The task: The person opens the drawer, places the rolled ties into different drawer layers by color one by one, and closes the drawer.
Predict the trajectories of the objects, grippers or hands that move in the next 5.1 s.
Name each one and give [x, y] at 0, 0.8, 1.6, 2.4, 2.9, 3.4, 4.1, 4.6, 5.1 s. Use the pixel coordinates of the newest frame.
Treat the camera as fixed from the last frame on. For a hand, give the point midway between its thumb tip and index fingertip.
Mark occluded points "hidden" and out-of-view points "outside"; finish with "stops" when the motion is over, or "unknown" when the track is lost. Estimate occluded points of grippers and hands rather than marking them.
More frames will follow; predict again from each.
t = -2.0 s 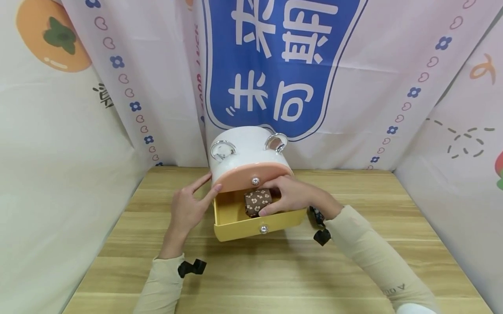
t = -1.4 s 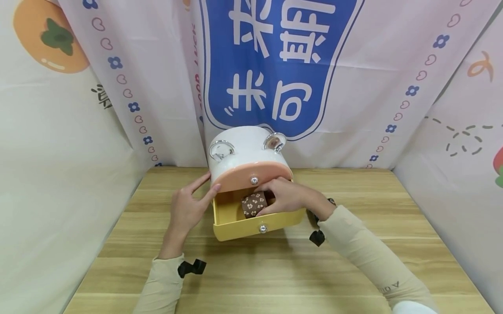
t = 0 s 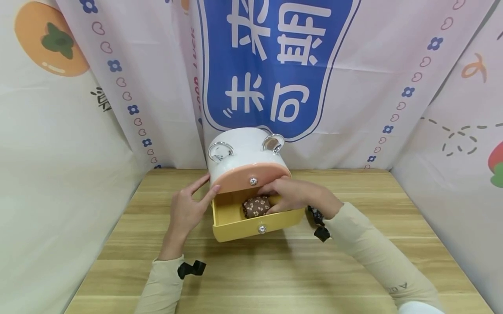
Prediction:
yellow drawer: [258, 221] [258, 221] [258, 221] [258, 221] [258, 220] [257, 217] [255, 210] [253, 204] [253, 201]
right hand: [255, 207] [263, 197] [268, 218] [257, 243] [253, 238] [251, 233] [249, 224] [247, 217] [246, 213]

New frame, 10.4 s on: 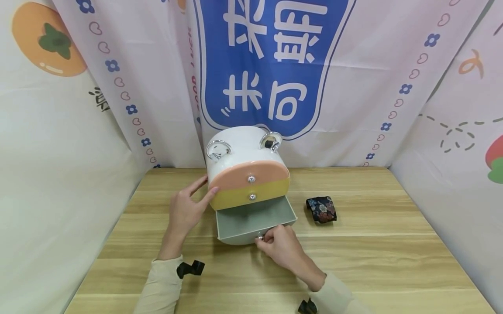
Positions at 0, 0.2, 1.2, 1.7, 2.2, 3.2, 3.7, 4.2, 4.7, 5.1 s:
dark multicolored floral rolled tie: [321, 209] [321, 209] [321, 209] [321, 209] [321, 209] [321, 208] [319, 208] [315, 205] [312, 201] [302, 200]
right hand: [252, 244] [252, 246] [265, 253] [303, 237] [322, 216] [317, 216] [315, 215] [313, 212] [312, 207] [303, 206]

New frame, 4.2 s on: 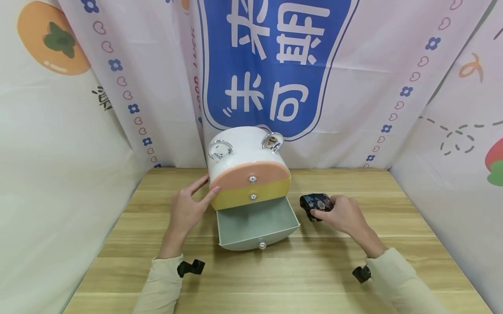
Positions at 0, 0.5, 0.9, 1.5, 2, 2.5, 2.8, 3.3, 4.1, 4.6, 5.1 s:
dark multicolored floral rolled tie: [316, 206] [313, 201] [303, 201] [275, 208] [262, 214] [256, 216] stops
right hand: [313, 212] [313, 207] [304, 206] [275, 214] [265, 221] [256, 223] [253, 222] [252, 225] [265, 233] [262, 256] [257, 255]

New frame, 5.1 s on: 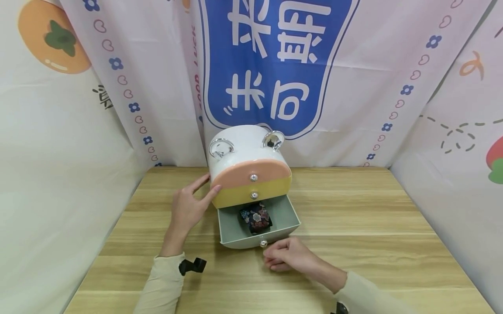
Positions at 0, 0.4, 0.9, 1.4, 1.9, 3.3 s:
gray-green drawer: [259, 231] [259, 230] [259, 230] [256, 222] [255, 216] [251, 209]
right hand: [258, 254] [253, 249] [251, 245] [248, 234] [245, 225] [243, 213]

